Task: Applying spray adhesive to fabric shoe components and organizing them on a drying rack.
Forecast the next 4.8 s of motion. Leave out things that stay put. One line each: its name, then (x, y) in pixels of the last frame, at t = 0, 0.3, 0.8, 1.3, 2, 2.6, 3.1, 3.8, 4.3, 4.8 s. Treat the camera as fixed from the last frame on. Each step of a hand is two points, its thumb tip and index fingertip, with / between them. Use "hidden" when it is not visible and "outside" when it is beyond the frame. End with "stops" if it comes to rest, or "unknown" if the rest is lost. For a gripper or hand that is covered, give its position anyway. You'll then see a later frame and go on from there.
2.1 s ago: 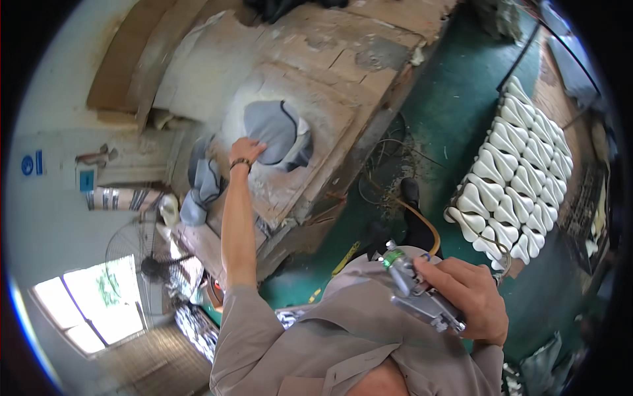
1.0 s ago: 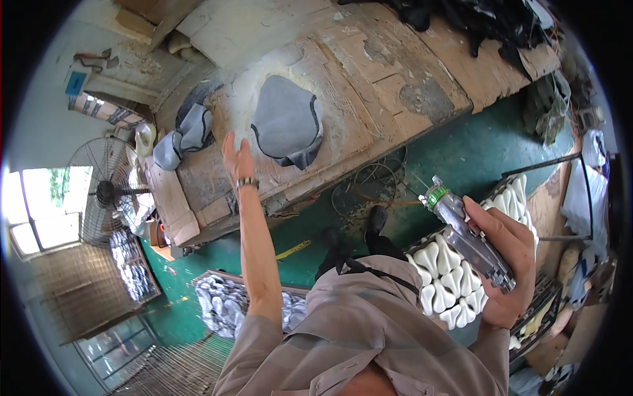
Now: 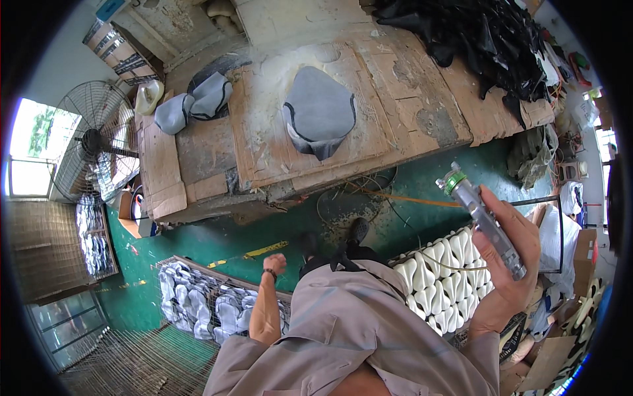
gray fabric piece with black trim: (320, 104) (320, 104) (320, 104) (320, 104) (326, 101) (319, 96) (219, 79) (129, 125) (159, 133) (154, 143)
left hand: (282, 255)/(284, 253) (283, 240)/(285, 239) (286, 265)/(288, 263) (280, 168)/(275, 161) (302, 109)/(299, 107) (300, 102)/(298, 100) (203, 83)/(200, 81) (119, 131)/(118, 129) (158, 159)/(155, 160) (221, 222)/(217, 218)
right hand: (474, 241)/(484, 194) (466, 244)/(474, 194) (485, 272)/(495, 226) (494, 270)/(505, 224) (509, 282)/(512, 231) (494, 269)/(495, 232) (426, 246)/(433, 198) (321, 195)/(322, 156) (293, 200)/(297, 162) (400, 219)/(409, 162)

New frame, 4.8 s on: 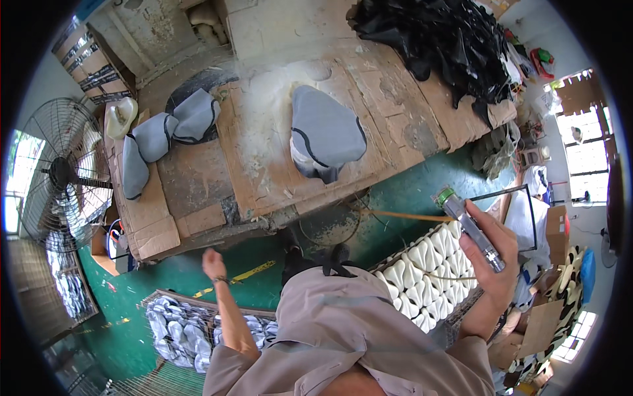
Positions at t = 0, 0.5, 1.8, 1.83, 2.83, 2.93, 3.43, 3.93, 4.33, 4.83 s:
left hand: (217, 253)/(211, 248) (277, 299)/(279, 296) (270, 285)/(271, 283) (271, 283)/(272, 280) (314, 151)/(305, 137) (311, 150)/(302, 135) (304, 155)/(297, 140) (294, 146)/(284, 133) (274, 218)/(266, 210) (286, 206)/(281, 199)
right hand: (465, 243)/(471, 203) (499, 285)/(496, 259) (421, 364)/(421, 344) (420, 367)/(421, 348) (485, 321)/(494, 294) (489, 314)/(496, 284) (513, 273)/(512, 241) (511, 236)/(511, 205) (505, 232)/(504, 200) (516, 238)/(513, 214)

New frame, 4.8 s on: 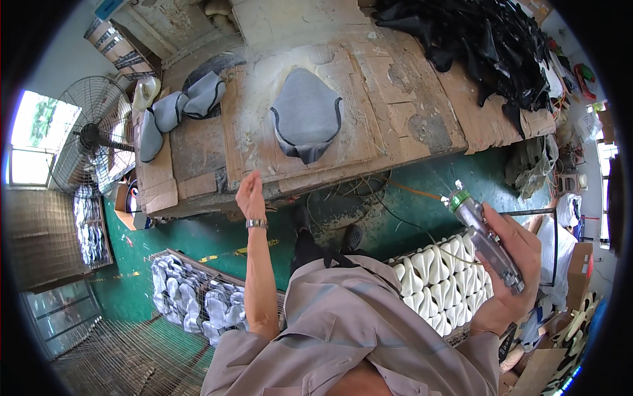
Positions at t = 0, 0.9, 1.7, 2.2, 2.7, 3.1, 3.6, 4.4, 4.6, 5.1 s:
gray fabric piece with black trim: (306, 108) (310, 104) (188, 123) (167, 176) (171, 181) stops
left hand: (259, 179)/(256, 172) (292, 122)/(289, 116) (175, 118)/(170, 116) (162, 202)/(158, 192) (196, 216)/(190, 208) (267, 270)/(267, 268) (268, 262)/(268, 259) (267, 267)/(268, 264) (262, 242)/(263, 239) (286, 130)/(283, 118)
right hand: (482, 259)/(483, 219) (495, 289)/(497, 242) (360, 274)/(362, 228) (328, 266)/(316, 220) (383, 252)/(383, 193) (439, 279)/(451, 225) (449, 285)/(454, 235) (300, 376)/(282, 345) (315, 385)/(317, 357) (409, 363)/(435, 321)

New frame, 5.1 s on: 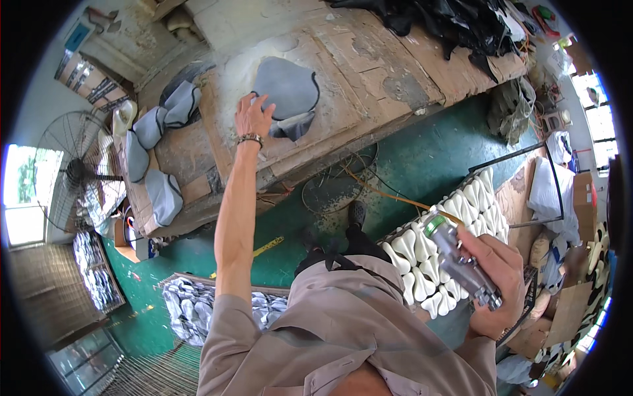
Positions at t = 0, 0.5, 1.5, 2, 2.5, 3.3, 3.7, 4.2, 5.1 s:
gray fabric piece with black trim: (286, 88) (286, 88) (286, 88) (286, 88) (286, 88) (286, 88) (286, 88) (289, 88) (262, 87)
left hand: (270, 109)/(265, 99) (269, 109)/(259, 101) (265, 109)/(252, 101) (270, 113)/(258, 105) (251, 106)/(241, 102) (281, 251)/(280, 248) (268, 138)/(260, 131) (273, 107)/(268, 104) (225, 94)/(221, 93)
right hand: (462, 281)/(473, 220) (490, 224)/(488, 173) (495, 194)/(498, 160) (500, 213)/(493, 167) (501, 168)/(488, 134) (460, 198)/(451, 137) (479, 202)/(477, 148) (506, 219)/(488, 158) (433, 204)/(426, 157)

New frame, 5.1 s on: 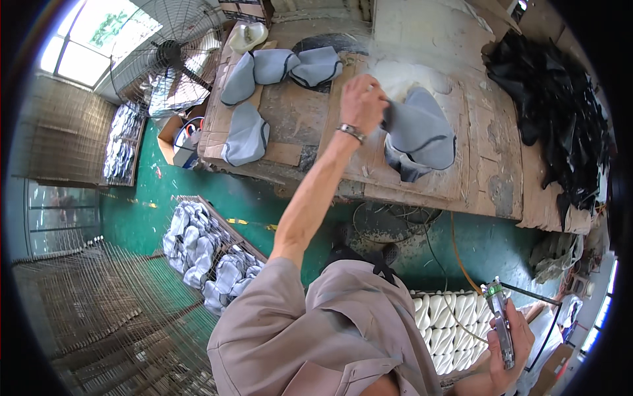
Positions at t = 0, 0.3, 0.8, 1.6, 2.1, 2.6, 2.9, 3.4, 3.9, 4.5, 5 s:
gray fabric piece with black trim: (413, 119) (293, 100) (271, 126) stops
left hand: (385, 104)/(382, 100) (282, 115)/(276, 109) (271, 148)/(257, 137) (315, 264)/(312, 262) (320, 254)/(317, 251) (322, 241)/(321, 238) (345, 200)/(346, 196) (407, 139)/(405, 123) (397, 134)/(395, 120) (385, 166)/(384, 148) (340, 218)/(339, 210)
right hand: (493, 334)/(510, 303) (483, 318)/(500, 280) (499, 296)/(512, 259) (526, 329)/(536, 301) (498, 345)/(520, 307) (402, 394)/(426, 368) outside/(442, 382) (466, 383)/(496, 356) (515, 351)/(528, 329) (544, 308)/(552, 279) (539, 298)/(555, 264)

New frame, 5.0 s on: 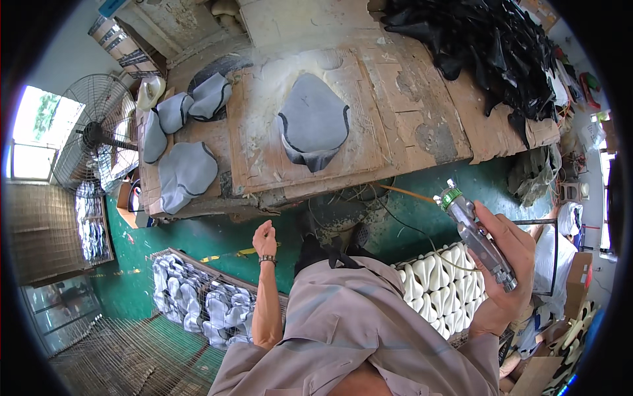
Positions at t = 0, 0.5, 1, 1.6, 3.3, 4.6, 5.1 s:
gray fabric piece with black trim: (314, 114) (314, 114) (314, 114) (313, 109) (207, 156) stops
left hand: (272, 228)/(269, 221) (271, 193)/(268, 186) (298, 143)/(291, 129) (287, 116)/(283, 109) (280, 269)/(282, 270) (269, 257)/(272, 254) (276, 254)/(279, 252)
right hand: (474, 254)/(480, 206) (499, 270)/(502, 232) (496, 291)/(497, 257) (476, 301)/(484, 259) (455, 233)/(453, 184) (341, 343)/(336, 288) (286, 388)/(265, 356)

